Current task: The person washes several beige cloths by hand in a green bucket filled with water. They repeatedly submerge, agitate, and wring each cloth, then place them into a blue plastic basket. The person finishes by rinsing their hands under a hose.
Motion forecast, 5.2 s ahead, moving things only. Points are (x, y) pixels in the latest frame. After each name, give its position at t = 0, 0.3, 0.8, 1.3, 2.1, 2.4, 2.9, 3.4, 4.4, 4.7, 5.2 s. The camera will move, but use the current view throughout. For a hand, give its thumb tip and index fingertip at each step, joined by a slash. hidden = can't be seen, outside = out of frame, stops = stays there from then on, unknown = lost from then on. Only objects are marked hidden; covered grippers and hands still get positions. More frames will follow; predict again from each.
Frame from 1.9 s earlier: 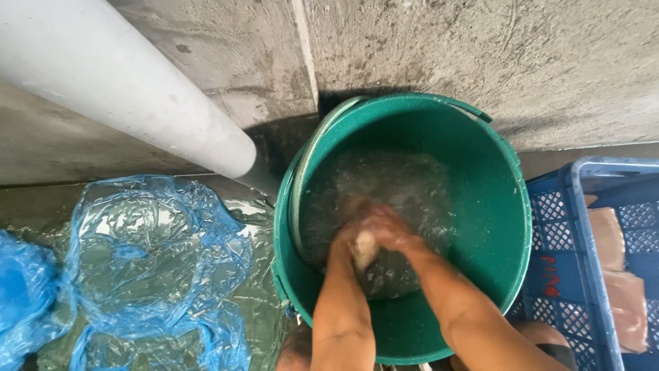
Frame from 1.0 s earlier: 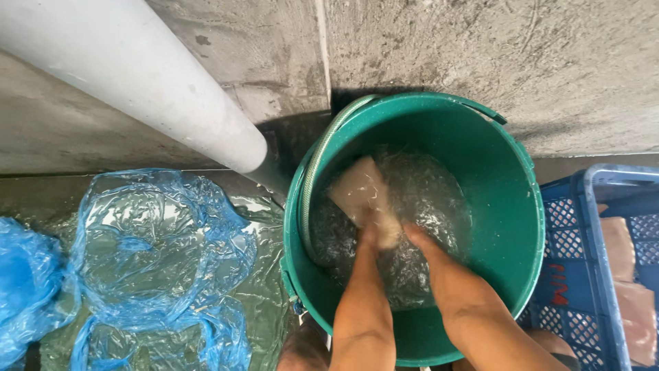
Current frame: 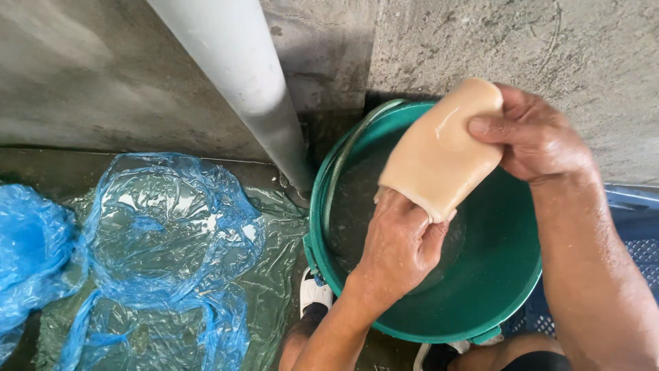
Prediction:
beige pork skin sheet (cloth-like): (443, 150) (380, 134) (346, 159) (347, 147) (337, 165) stops
beige pork skin sheet with red stamp: hidden hidden hidden hidden hidden hidden (435, 213) (399, 239) (402, 239) (402, 244) (389, 251)
left hand: (446, 219)/(451, 202) (396, 215)/(407, 185) (324, 174)/(317, 173) (349, 172)/(338, 155) (386, 190)/(397, 164) (386, 194)/(394, 172) (392, 182)/(403, 198) (379, 209)/(388, 213) (386, 202)/(386, 215) (394, 213)/(405, 228) (380, 216)/(384, 218)
right hand: (479, 125)/(464, 106) (440, 102)/(424, 78) (356, 123)/(366, 112) (388, 146)/(396, 139) (403, 219)/(416, 206) (404, 227)/(413, 217) (446, 201)/(437, 209) (412, 196)/(424, 194) (414, 224)/(415, 222) (410, 202)/(407, 199) (375, 203)/(376, 191)

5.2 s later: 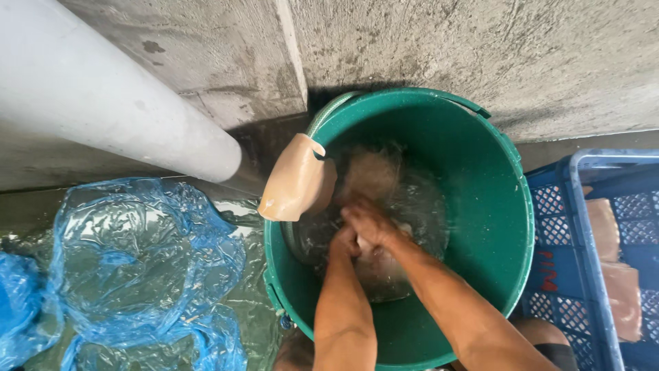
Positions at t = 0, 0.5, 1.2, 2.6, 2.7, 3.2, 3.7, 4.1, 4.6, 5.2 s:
beige pork skin sheet (cloth-like): (297, 179) (297, 179) (297, 179) (297, 179) (293, 182) (297, 184) (293, 173) (565, 337) (429, 242) (389, 221)
beige pork skin sheet with red stamp: (377, 258) (372, 239) (357, 197) (380, 240) (373, 240) (386, 236) (391, 241) (364, 225) (387, 290) (366, 292)
left hand: (363, 217)/(368, 218) (359, 207)/(383, 215) (355, 203)/(367, 203) (390, 249)/(382, 237) (392, 249)/(383, 238) (398, 247)/(379, 248) (399, 252)/(380, 247) (355, 237)/(362, 228) (399, 286)/(402, 249) (357, 247)/(363, 226)
right hand: (350, 211)/(351, 195) (364, 195)/(361, 194) (374, 209)/(375, 205) (342, 218)/(310, 158) (323, 219)/(267, 175) (305, 186)/(298, 175) (337, 172)/(334, 158) outside (442, 242)/(425, 221) (409, 241)/(417, 183)

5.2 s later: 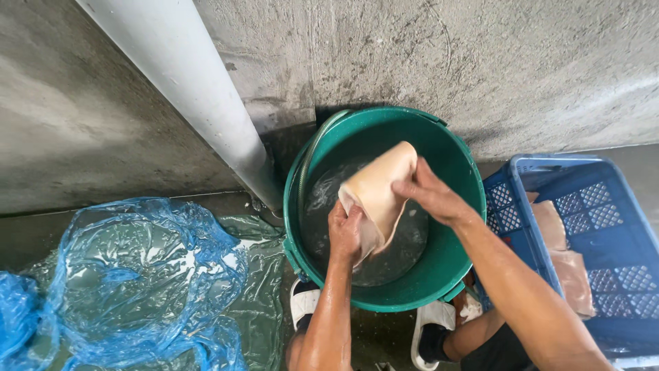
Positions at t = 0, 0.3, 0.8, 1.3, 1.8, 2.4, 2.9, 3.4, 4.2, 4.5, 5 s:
beige pork skin sheet (cloth-like): (379, 194) (380, 214) (428, 237) (568, 224) (589, 233) (494, 213) (498, 209) (521, 207) stops
beige pork skin sheet with red stamp: (367, 235) (362, 244) (424, 217) (587, 190) (619, 219) hidden hidden hidden hidden hidden hidden
left hand: (359, 202)/(362, 189) (367, 214)/(369, 198) (415, 252)/(410, 207) (526, 238)/(530, 212) (562, 232)/(565, 215) (474, 226)/(480, 208) (483, 234)/(500, 211) (513, 206)/(532, 173) (384, 192)/(376, 153) (359, 227)/(346, 194) (354, 226)/(355, 202)
right hand: (395, 185)/(397, 158) (401, 223)/(420, 159) (456, 248)/(444, 220) (635, 235)/(628, 192) (630, 242)/(651, 224) (517, 236)/(536, 226) (495, 245)/(517, 229) (505, 212)/(540, 190) (392, 194)/(402, 146) (368, 205)/(382, 169) (356, 231)/(359, 215)

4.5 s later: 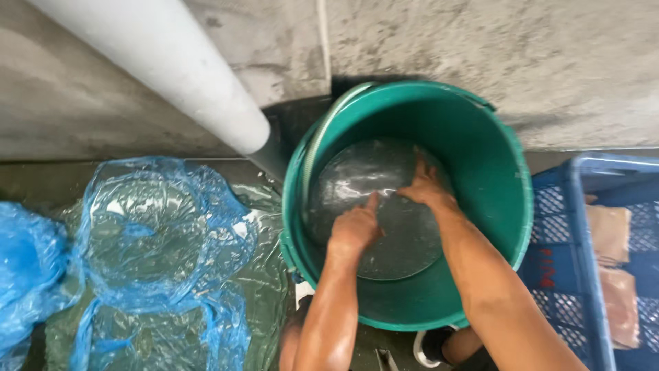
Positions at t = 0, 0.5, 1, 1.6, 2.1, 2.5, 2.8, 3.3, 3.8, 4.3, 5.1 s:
beige pork skin sheet with red stamp: hidden hidden hidden (384, 211) (369, 201) (391, 180) (358, 205) (372, 244) (381, 215) (351, 196) (392, 191)
left hand: (382, 229)/(372, 186) (376, 226)/(381, 196) (371, 230)/(373, 202) (366, 247)/(345, 215) (368, 222)/(344, 192) (378, 189)/(377, 171) (350, 184)/(360, 180) (374, 214)/(374, 218) (365, 188)/(372, 192) (337, 188)/(348, 193) (395, 198)/(386, 183)
right hand: (397, 195)/(419, 153) (379, 221)/(385, 202) (372, 236)/(371, 224) (400, 193)/(407, 189) (368, 199)/(374, 202) (398, 165)/(393, 162) (355, 178)/(353, 182) (397, 191)/(400, 196) (383, 207)/(386, 213) (360, 212)/(353, 206) (393, 175)/(380, 178)

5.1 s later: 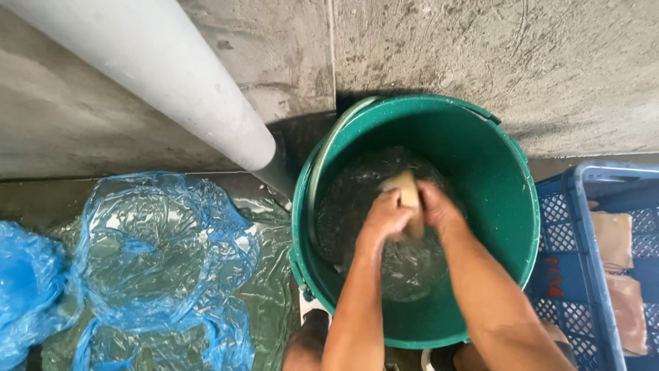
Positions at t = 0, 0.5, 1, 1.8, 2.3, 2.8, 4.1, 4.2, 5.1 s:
beige pork skin sheet with red stamp: (406, 201) (401, 186) (299, 134) (314, 165) (318, 167) (320, 169) (320, 169) (322, 166) (316, 187)
left hand: (410, 208)/(400, 192) (391, 221)/(390, 212) (321, 214)/(317, 200) (336, 213)/(318, 193) (330, 205)/(309, 183) (350, 209)/(339, 184) (362, 197)/(356, 172) (349, 197)/(337, 171) (355, 209)/(326, 195)
right hand: (406, 184)/(392, 188) (421, 154)/(410, 130) (356, 106)/(350, 87) (366, 150)/(374, 129) (331, 168)/(324, 153) (361, 158)/(376, 143) (370, 252)/(369, 252) (372, 253)/(374, 249) (346, 197)/(341, 187)

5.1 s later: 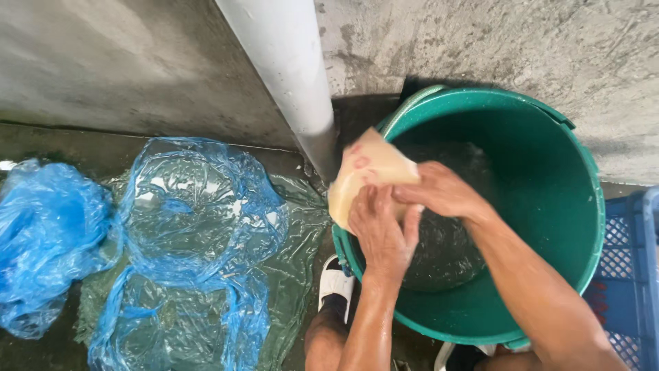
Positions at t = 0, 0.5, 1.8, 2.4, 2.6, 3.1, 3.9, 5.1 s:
beige pork skin sheet with red stamp: (371, 175) (441, 211) (554, 224) outside outside outside outside outside
blue plastic basket: (630, 273) (630, 273) (630, 273) (630, 273) (630, 273) (630, 273) (589, 265) outside
left hand: (415, 204)/(389, 184) (423, 255)/(423, 231) (510, 205)/(489, 189) outside outside outside (571, 316)/(607, 295) outside
right hand: (401, 191)/(394, 180) (440, 234)/(445, 226) (596, 202)/(581, 181) outside outside outside (630, 357)/(642, 352) outside

